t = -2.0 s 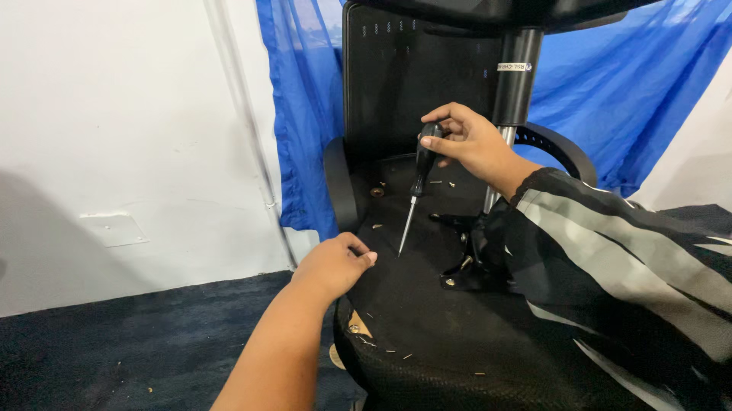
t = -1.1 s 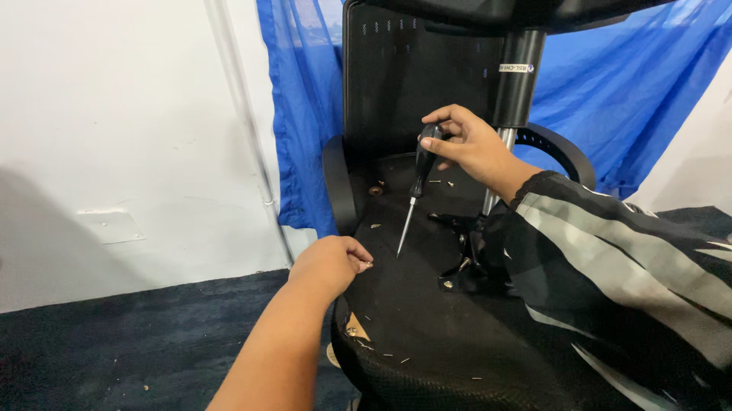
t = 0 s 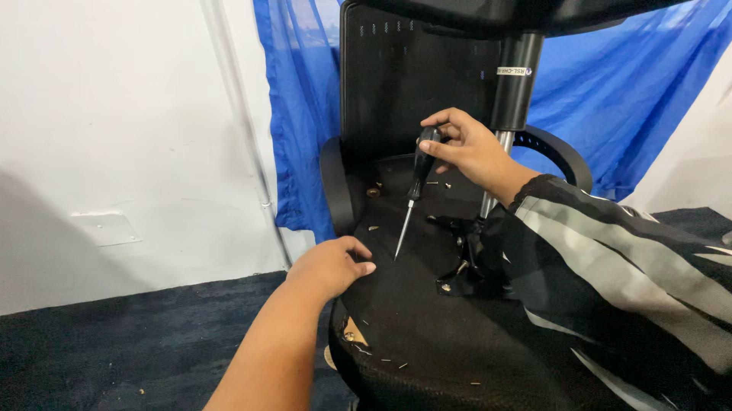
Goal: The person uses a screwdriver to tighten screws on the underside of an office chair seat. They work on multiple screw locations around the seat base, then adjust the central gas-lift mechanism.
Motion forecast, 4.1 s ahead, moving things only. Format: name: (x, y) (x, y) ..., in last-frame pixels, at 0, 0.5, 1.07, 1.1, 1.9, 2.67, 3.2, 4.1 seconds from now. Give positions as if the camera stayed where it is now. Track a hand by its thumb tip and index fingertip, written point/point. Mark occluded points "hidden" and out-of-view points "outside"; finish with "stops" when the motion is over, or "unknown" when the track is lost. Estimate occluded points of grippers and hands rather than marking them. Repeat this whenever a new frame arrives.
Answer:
black-handled screwdriver: (414, 191) (415, 192) (412, 189) (412, 189) (394, 198) (401, 199) (398, 195) (389, 193)
right hand: (425, 145)/(424, 126) (424, 145)/(423, 126) (420, 159)/(422, 124) (420, 160)/(423, 125) (415, 165)/(424, 141) (410, 158)/(424, 158) (417, 147)/(417, 140) (405, 129)/(412, 142)

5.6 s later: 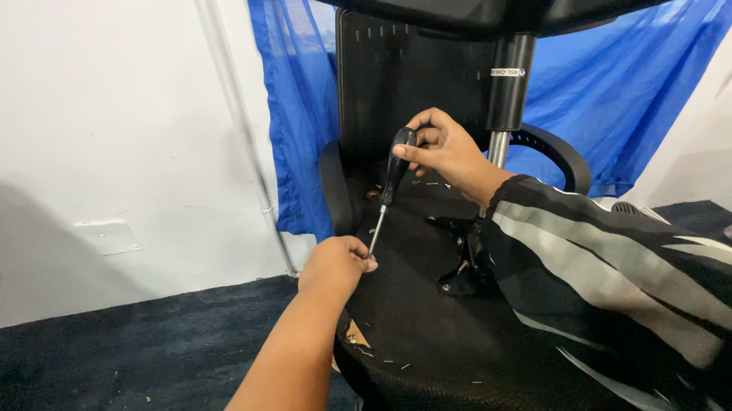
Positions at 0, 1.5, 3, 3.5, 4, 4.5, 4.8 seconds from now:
left hand: (374, 267)/(368, 261) (379, 269)/(356, 266) (374, 269)/(363, 264) (374, 269)/(365, 265) (376, 268)/(363, 263) (380, 243)/(362, 266) (372, 268)/(363, 264)
right hand: (397, 149)/(408, 132) (396, 155)/(396, 127) (414, 143)/(407, 127) (413, 144)/(408, 128) (405, 141)/(405, 127) (404, 138)/(404, 129) (418, 139)/(409, 123)

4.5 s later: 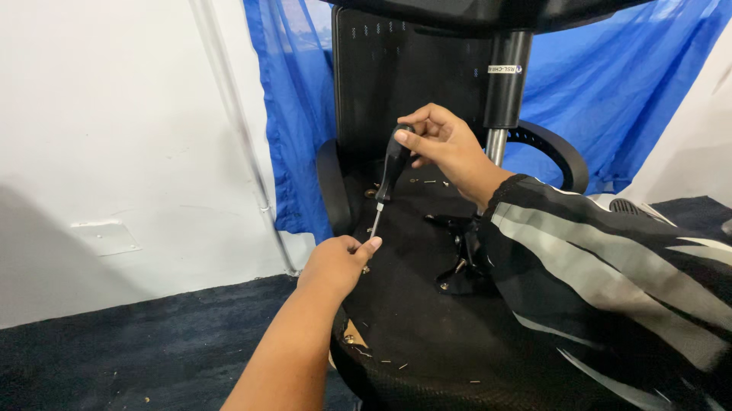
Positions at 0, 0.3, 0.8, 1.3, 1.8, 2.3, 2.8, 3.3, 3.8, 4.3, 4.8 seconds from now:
black-handled screwdriver: (384, 192) (386, 192) (381, 191) (385, 192) (380, 191) (383, 192) (392, 195) (411, 193) stops
left hand: (378, 241)/(360, 264) (370, 266)/(361, 262) (374, 266)/(358, 265) (377, 265)/(353, 263) (368, 270)/(351, 271) (372, 265)/(368, 259) (370, 269)/(355, 267) (370, 266)/(370, 261) (377, 265)/(358, 243) (368, 268)/(360, 264) (373, 265)/(370, 250)
right hand: (401, 135)/(400, 126) (415, 137)/(406, 120) (404, 137)/(396, 123) (396, 147)/(405, 126) stops

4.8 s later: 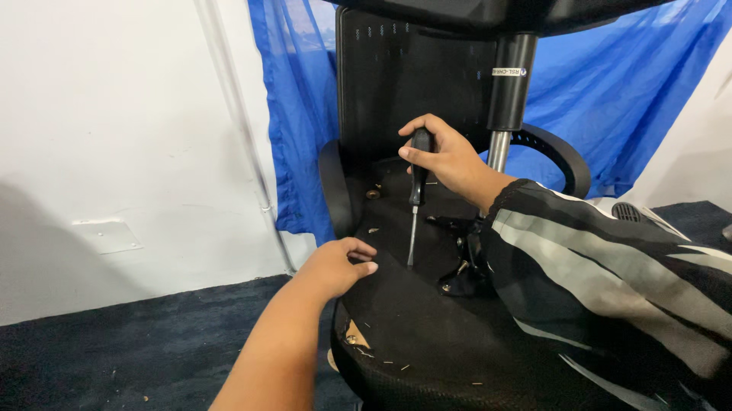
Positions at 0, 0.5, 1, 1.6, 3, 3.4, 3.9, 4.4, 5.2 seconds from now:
black-handled screwdriver: (416, 198) (415, 197) (415, 195) (415, 196) (412, 196) (395, 178) (396, 186) (392, 194) (380, 189)
left hand: (376, 267)/(372, 252) (375, 271)/(362, 268) (375, 270)/(376, 262) (382, 276)/(363, 261) (371, 261)/(361, 267) (373, 250)/(358, 268) (372, 261)/(354, 258) (371, 266)/(358, 267) (370, 262)/(357, 263)
right hand: (401, 152)/(401, 136) (400, 152)/(400, 135) (402, 151)/(403, 136) (400, 151)/(399, 135) (395, 152)/(397, 141) (411, 128)/(414, 126) (409, 133)/(410, 135) (409, 140)/(401, 141) (410, 131)/(393, 119)

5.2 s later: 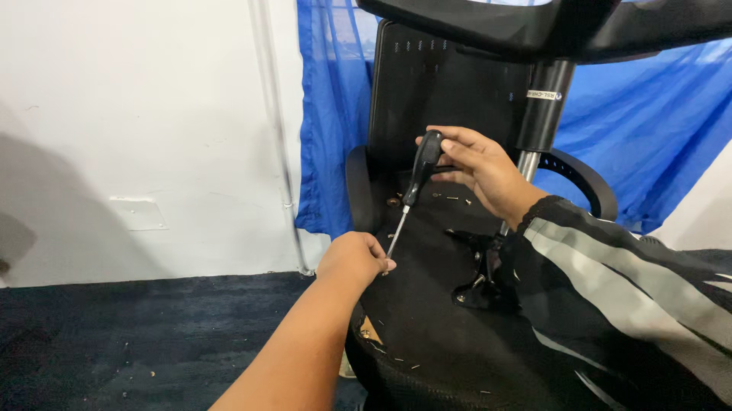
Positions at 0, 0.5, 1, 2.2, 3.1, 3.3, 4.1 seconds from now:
left hand: (392, 267)/(380, 266) (387, 270)/(380, 264) (387, 266)/(384, 258) (391, 265)/(387, 260) (386, 264)/(389, 256) (390, 266)/(396, 254) (384, 267)/(385, 257)
right hand: (446, 143)/(430, 130) (441, 144)/(444, 134) (444, 145)/(445, 134) (450, 140)/(452, 138) (451, 143)/(448, 137) (444, 137)/(453, 137) (444, 143)/(445, 139)

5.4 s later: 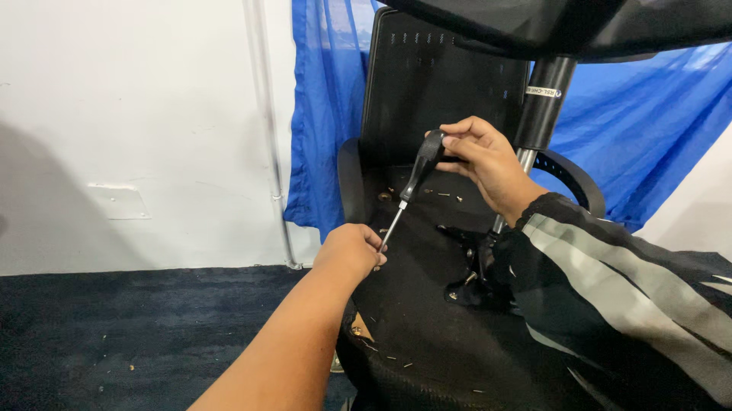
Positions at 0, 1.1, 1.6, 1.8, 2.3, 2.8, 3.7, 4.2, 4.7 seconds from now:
right hand: (450, 139)/(447, 133) (444, 148)/(444, 128) (448, 145)/(444, 125) (447, 140)/(444, 119) (445, 141)/(445, 127) (438, 143)/(453, 137) (446, 134)/(442, 131) (445, 132)/(443, 135) (438, 147)/(437, 123)

